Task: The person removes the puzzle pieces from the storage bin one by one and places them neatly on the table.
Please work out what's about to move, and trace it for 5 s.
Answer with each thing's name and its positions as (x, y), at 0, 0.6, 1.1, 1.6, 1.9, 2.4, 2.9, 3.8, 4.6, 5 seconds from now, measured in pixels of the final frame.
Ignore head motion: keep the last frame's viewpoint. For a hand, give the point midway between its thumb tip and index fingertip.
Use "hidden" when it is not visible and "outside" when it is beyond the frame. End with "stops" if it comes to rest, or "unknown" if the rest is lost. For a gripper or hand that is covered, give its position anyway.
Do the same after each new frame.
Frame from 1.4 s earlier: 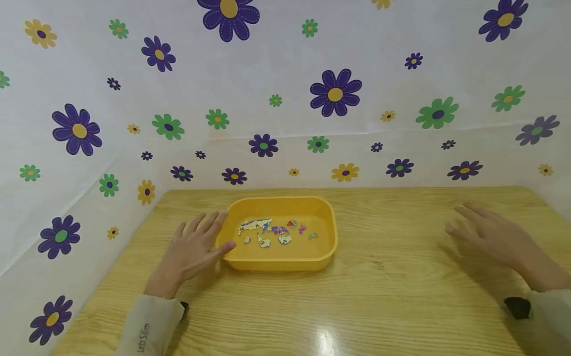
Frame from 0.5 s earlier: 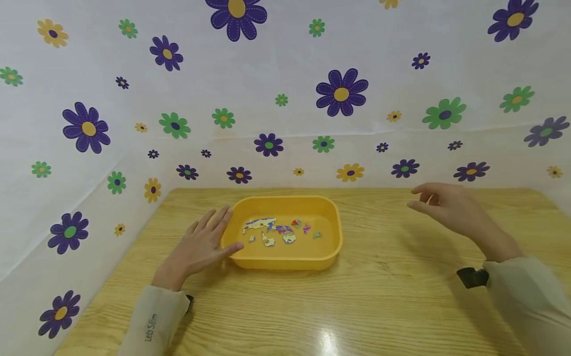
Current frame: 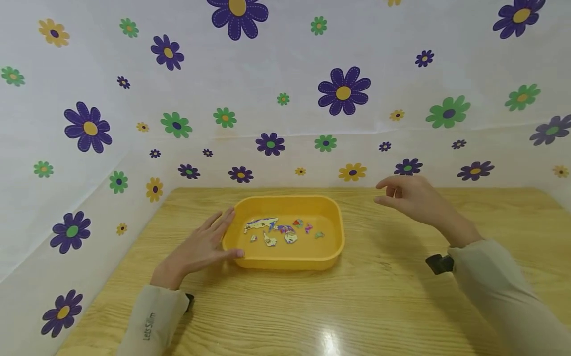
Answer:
small green puzzle piece: (319, 235) (319, 235) (319, 235) (319, 235) (319, 235) hidden hidden (319, 232) (320, 218) (332, 208)
right hand: (374, 196) (347, 199) (328, 203) (309, 207) (307, 214) (307, 229) (313, 232) (325, 229) (323, 219) (334, 210)

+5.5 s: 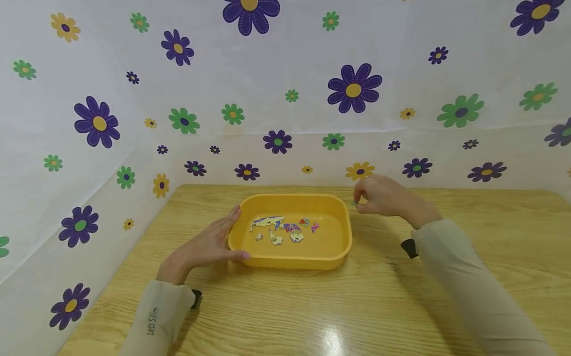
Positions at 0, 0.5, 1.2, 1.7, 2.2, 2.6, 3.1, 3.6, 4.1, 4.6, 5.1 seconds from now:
small green puzzle piece: (355, 204) (372, 206) (386, 209) (388, 212) stops
right hand: (357, 205) (373, 207) (387, 212) (388, 213) (384, 206) (363, 198) (343, 199) (325, 205) (319, 211) (312, 217) (314, 225)

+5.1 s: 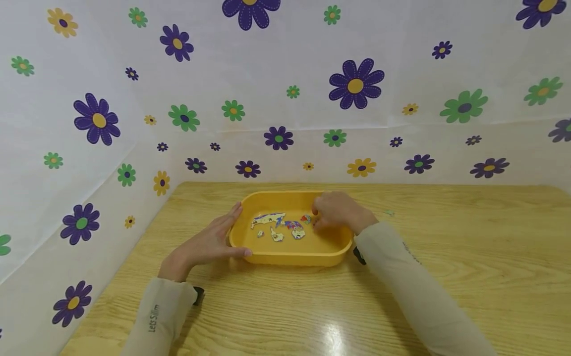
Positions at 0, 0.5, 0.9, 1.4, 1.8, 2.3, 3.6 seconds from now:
small pink and purple puzzle piece: hidden hidden hidden (316, 214) (325, 208) (339, 204) (377, 205)
right hand: (315, 222) (319, 225) (320, 223) (315, 216) (325, 210) (339, 206) (375, 208)

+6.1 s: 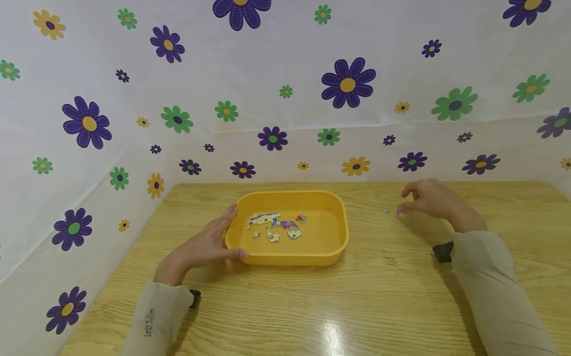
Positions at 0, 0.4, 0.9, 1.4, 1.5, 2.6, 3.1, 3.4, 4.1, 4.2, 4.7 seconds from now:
right hand: (398, 203) (384, 194) (358, 188) (342, 188) (339, 189) (310, 204) (304, 212) (305, 215) (304, 220) stops

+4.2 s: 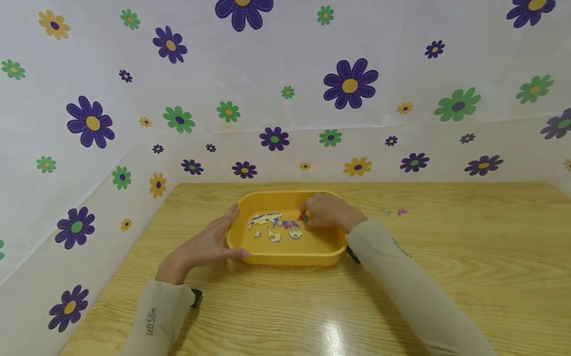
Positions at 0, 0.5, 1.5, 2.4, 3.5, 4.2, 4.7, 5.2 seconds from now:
small red and blue puzzle piece: (302, 218) (302, 219) (301, 220) (300, 220) (303, 213) (314, 208) (327, 201) (342, 198)
right hand: (305, 221) (306, 223) (306, 220) (302, 221) (304, 215) (314, 210) (329, 203) (342, 201)

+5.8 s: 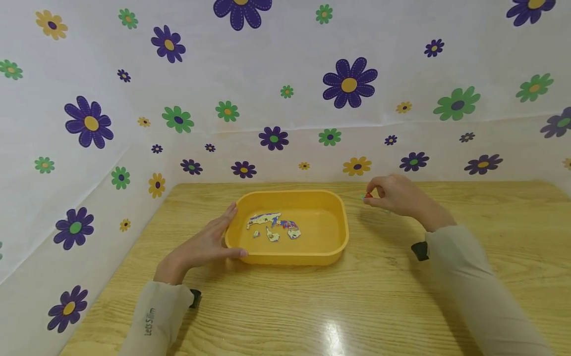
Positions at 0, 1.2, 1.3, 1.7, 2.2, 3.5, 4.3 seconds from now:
small red and blue puzzle piece: (368, 197) (413, 201) (413, 201) (421, 203) (422, 212) stops
right hand: (365, 199) (409, 203) (410, 203) (417, 204) (411, 199) (351, 192) (324, 197)

